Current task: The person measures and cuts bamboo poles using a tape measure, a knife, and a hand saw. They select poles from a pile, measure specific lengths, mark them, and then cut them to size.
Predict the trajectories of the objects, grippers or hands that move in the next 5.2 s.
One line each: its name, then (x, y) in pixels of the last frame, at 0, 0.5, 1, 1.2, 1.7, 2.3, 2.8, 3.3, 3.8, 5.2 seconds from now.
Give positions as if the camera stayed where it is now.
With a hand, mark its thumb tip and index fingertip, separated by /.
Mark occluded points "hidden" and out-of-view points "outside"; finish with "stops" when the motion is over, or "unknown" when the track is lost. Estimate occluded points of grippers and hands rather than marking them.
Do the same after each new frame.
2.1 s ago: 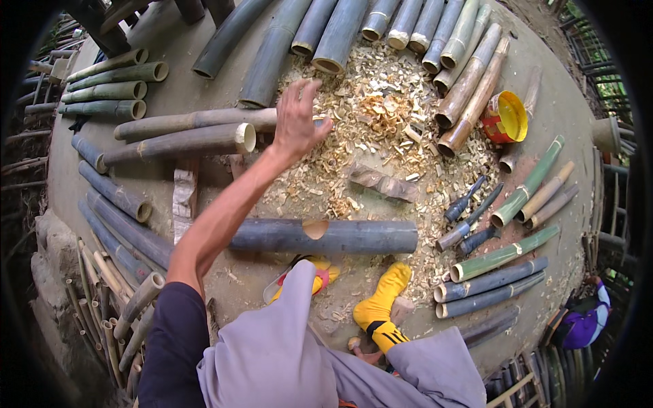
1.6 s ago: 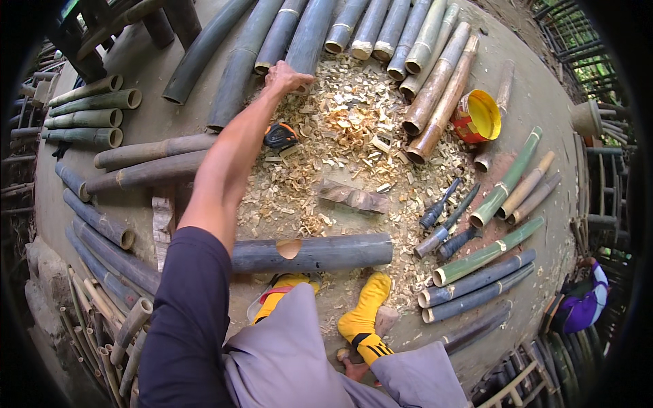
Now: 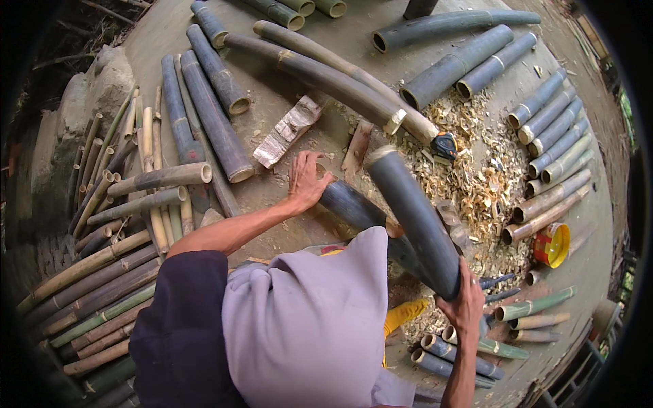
dark bamboo tube with two notched holes: (373, 221) (373, 221) (370, 239) (369, 239) (373, 237) (380, 245) (378, 243) (381, 242) (386, 242) (377, 234)
thick blue-gray bamboo tube: (416, 224) (412, 213) (425, 226) (415, 220) (401, 207) (398, 208) (396, 208) (412, 221) (408, 217) (395, 208)
black-handled knife: (480, 316) (480, 316) (480, 316) (480, 316) (480, 316) (480, 316) (480, 316) (480, 316) (480, 316) (468, 333)
left hand: (326, 174)/(320, 156) (332, 145)/(326, 139) (376, 212)/(396, 190) (369, 209)/(391, 180) (385, 219)/(402, 194) (387, 229)/(411, 198) (369, 253)/(413, 214) (366, 246)/(406, 208) (372, 220)/(405, 188) (348, 237)/(394, 197)
right hand: (440, 299)/(465, 257) (437, 254)/(439, 221) (444, 286)/(442, 290) (433, 288)/(431, 292) (437, 288)/(444, 284) (448, 285)/(455, 278) (444, 281)/(448, 276) (438, 276)/(444, 272) (439, 274)/(446, 269) (480, 324)/(481, 326)

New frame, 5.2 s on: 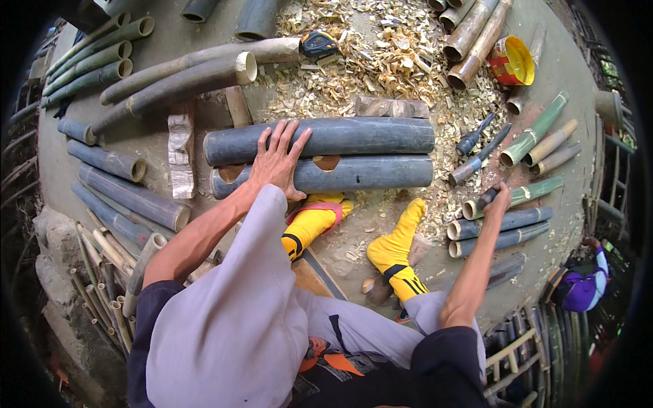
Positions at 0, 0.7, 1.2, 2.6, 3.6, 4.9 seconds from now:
black-handled knife: (489, 197) (351, 177) (350, 173) (352, 175) (349, 173) (236, 184)
right hand: (494, 181)/(497, 182) (354, 191)/(356, 170) (353, 188)/(355, 169) (350, 186)/(355, 173) (346, 185)/(352, 182) (245, 162)/(263, 148)

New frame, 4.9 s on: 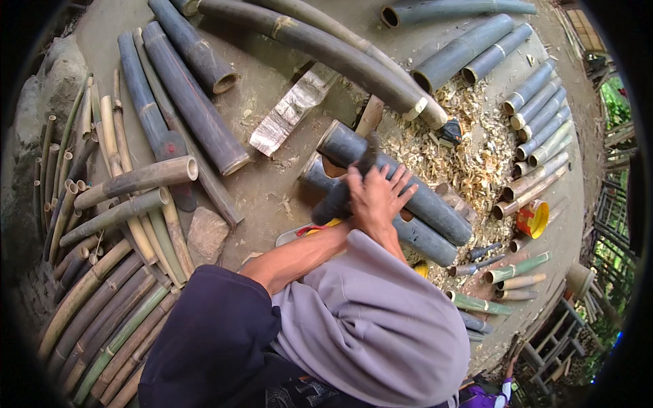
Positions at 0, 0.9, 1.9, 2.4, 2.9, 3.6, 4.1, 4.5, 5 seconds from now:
black-handled knife: (349, 186) (323, 198) (424, 175) (357, 170) (357, 173) (489, 243) (458, 294) (459, 292) (471, 286)
left hand: (377, 187)/(398, 170) (392, 221)/(416, 187) (322, 152)/(319, 142) (329, 154)/(327, 153) (329, 154)/(326, 151) (314, 146)/(312, 145) (299, 127)/(295, 128) (301, 139)/(293, 137) (308, 145)/(295, 143)
right hand: (357, 171)/(373, 170) (320, 187)/(330, 189) (432, 152)/(431, 152) (359, 179)/(368, 176) (362, 181)/(371, 179) (481, 258)/(492, 242) (473, 285)/(470, 291) (471, 277)/(475, 286) (436, 264)/(447, 254)

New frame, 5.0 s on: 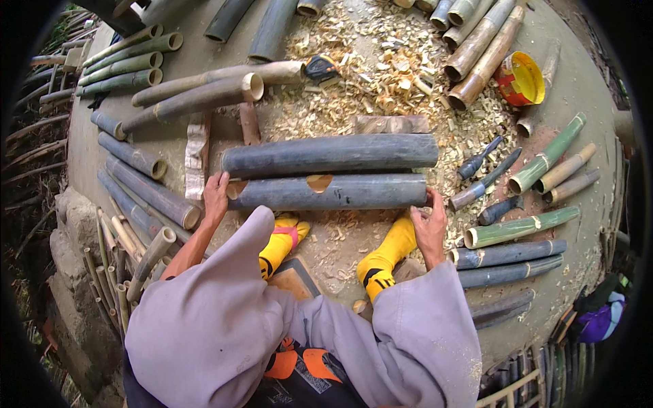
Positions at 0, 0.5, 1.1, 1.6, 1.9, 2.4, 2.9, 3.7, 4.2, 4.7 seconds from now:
dark bamboo tube with two notched holes: (326, 193) (332, 196) (343, 197) (345, 199) (340, 199) (333, 199) (330, 200) stops
thick blue-gray bamboo tube: (330, 154) (330, 154) (330, 154) (330, 157) (293, 150) (233, 144) (229, 150) (227, 143) (170, 138) (170, 138)
long dark gray bamboo pole with a node: (273, 28) (273, 28) (273, 28) (273, 28) (273, 28) (273, 28) (273, 28) (273, 28) (273, 28) (307, 12)
left hand: (228, 173)/(226, 176) (231, 178)/(230, 178) (262, 162)/(258, 145) (308, 177)/(320, 140) (266, 173)/(280, 130) (202, 171)/(208, 130) (202, 171)/(210, 135) (231, 158)/(246, 121) (230, 61)/(221, 46) (302, 36)/(308, 51)

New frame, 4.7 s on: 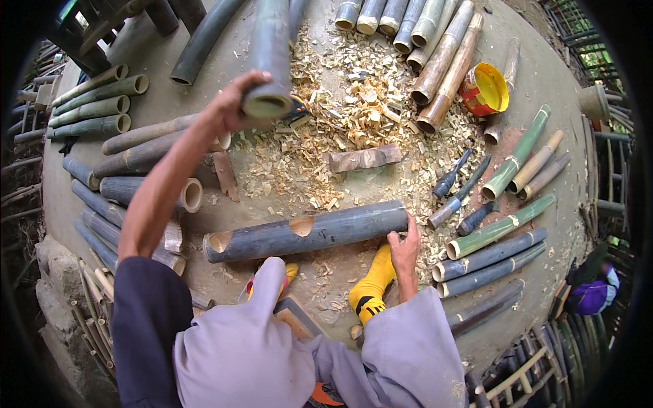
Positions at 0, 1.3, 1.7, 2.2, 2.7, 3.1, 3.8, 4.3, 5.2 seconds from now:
dark bamboo tube with two notched holes: (308, 233) (302, 234) (302, 234) (302, 234) (302, 234) (312, 231) (328, 231) (335, 226) (349, 248)
long dark gray bamboo pole with a node: (269, 51) (306, 156) (306, 181) (304, 198) (314, 196) (319, 187) (302, 199) (306, 198) (295, 202)
left hand: (267, 80)/(272, 91) (192, 125)/(201, 114) (194, 189)/(204, 183) (205, 213)/(211, 213) (194, 219)/(192, 215) (302, 206)/(305, 175) (277, 229)/(281, 183) (301, 257)/(302, 196) (309, 279)/(326, 231)
right hand: (394, 234)/(408, 212) (451, 227)/(461, 191) (453, 204)/(452, 176) (437, 182)/(425, 162) (414, 207)/(423, 192) (395, 223)/(404, 215) (410, 206)/(419, 187) (407, 203)/(415, 186) (437, 252)/(452, 227)

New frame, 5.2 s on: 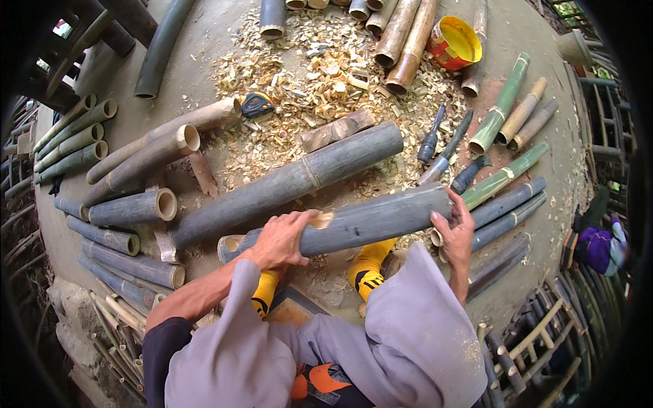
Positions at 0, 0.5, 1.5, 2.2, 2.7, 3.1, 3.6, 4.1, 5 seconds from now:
dark bamboo tube with two notched holes: (339, 226) (336, 235) (252, 26) (232, 16) stops
black and orange tape measure: (257, 104) (257, 104) (257, 104) (275, 108) hidden hidden hidden hidden hidden
slender blue-gray bamboo pole: (70, 207) (70, 207) (70, 207) (70, 207) (70, 207) (70, 207) (72, 211) (66, 239) (228, 255)
left hand: (305, 264)/(314, 212) (315, 267)/(324, 216) (264, 242)/(261, 223) (230, 226)/(222, 217) (118, 239)/(109, 243) (89, 197)/(89, 213) (86, 199)/(92, 210) (71, 238)/(79, 232) (204, 321)/(222, 264)
right hand: (432, 217)/(444, 190) (442, 223)/(454, 202) (269, 64)/(284, 69) (280, 114)/(283, 94) (358, 193)/(359, 186) (270, 295)/(271, 286) (262, 283)/(262, 272) (261, 299)/(260, 285) (394, 262)/(403, 247)

